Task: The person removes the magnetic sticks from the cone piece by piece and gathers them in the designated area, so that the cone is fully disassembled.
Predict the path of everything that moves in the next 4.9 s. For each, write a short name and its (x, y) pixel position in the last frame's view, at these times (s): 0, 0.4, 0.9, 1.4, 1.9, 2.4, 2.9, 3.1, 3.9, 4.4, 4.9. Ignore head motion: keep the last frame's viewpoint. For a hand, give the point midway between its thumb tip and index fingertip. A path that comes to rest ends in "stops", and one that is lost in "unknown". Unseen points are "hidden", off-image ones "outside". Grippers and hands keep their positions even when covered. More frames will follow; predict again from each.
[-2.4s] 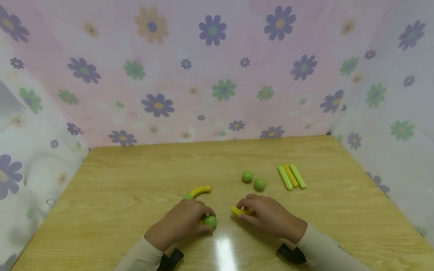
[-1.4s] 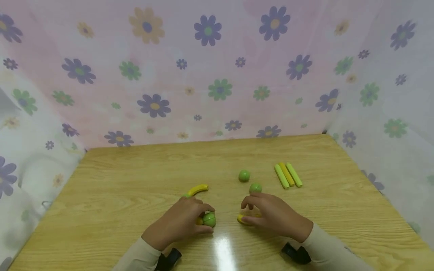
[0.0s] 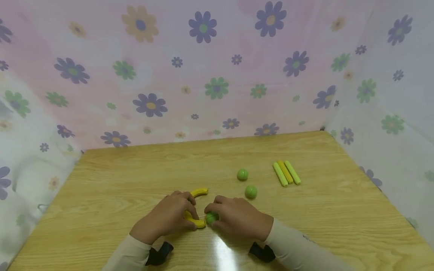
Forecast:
yellow toy banana: (195, 222) (194, 222) (195, 222) (195, 221) (198, 222) (201, 227) (204, 228) (205, 230) (216, 221) (220, 214) (224, 215)
small green toy fruit: (212, 218) (237, 183) (258, 177) (258, 177) (254, 179) stops
left hand: (201, 228) (201, 227) (202, 226) (202, 226) (206, 224) (201, 219) stops
right hand: (213, 221) (239, 185) (261, 177) (261, 178) (256, 176) (226, 214) (214, 233) (214, 234) (224, 224) (228, 219) (232, 220)

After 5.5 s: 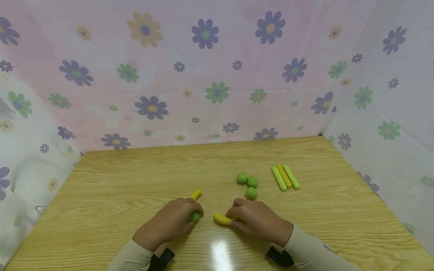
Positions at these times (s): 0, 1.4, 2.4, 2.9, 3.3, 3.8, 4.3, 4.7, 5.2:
yellow toy banana: (224, 221) (226, 220) (227, 223) (227, 221) (226, 224) (226, 229) stops
left hand: (203, 223) (203, 222) (204, 221) (204, 221) (204, 221) (205, 221) (200, 205) (196, 207) (196, 212)
right hand: (232, 224) (234, 224) (235, 226) (235, 225) (235, 230) (234, 233) (217, 223) (207, 220) (207, 225)

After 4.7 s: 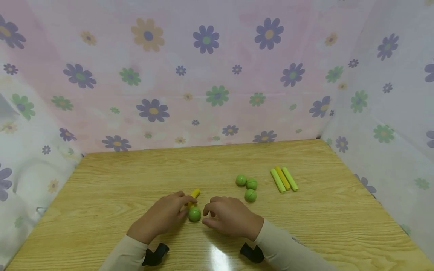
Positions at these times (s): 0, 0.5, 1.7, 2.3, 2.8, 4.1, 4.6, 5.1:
yellow toy banana: (226, 230) (226, 230) (226, 230) (226, 230) (226, 230) (226, 230) (226, 230) (237, 233)
yellow toy banana: (193, 198) (190, 202) (188, 209) (188, 213) (191, 212) (202, 205) (225, 214) (234, 224)
small green toy fruit: (195, 215) (197, 216) (200, 215) (202, 214) (206, 213) (255, 188) (258, 186) (258, 186)
left hand: (196, 208) (196, 213) (197, 216) (198, 218) (203, 218) (213, 209) (235, 219) (242, 227)
right hand: (207, 221) (206, 226) (210, 227) (212, 215) (209, 217) (258, 189) (261, 188) (262, 187)

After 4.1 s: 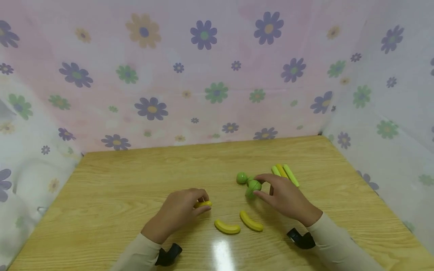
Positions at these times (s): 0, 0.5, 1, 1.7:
yellow toy banana: (227, 229) (227, 229) (235, 233) (240, 247)
yellow toy banana: (201, 204) (225, 213) (234, 223) (240, 231)
small green toy fruit: (255, 186) (258, 185) (259, 185) (264, 188)
left hand: (213, 208) (235, 217) (242, 226) (248, 234)
right hand: (258, 188) (261, 186) (262, 185) (267, 189)

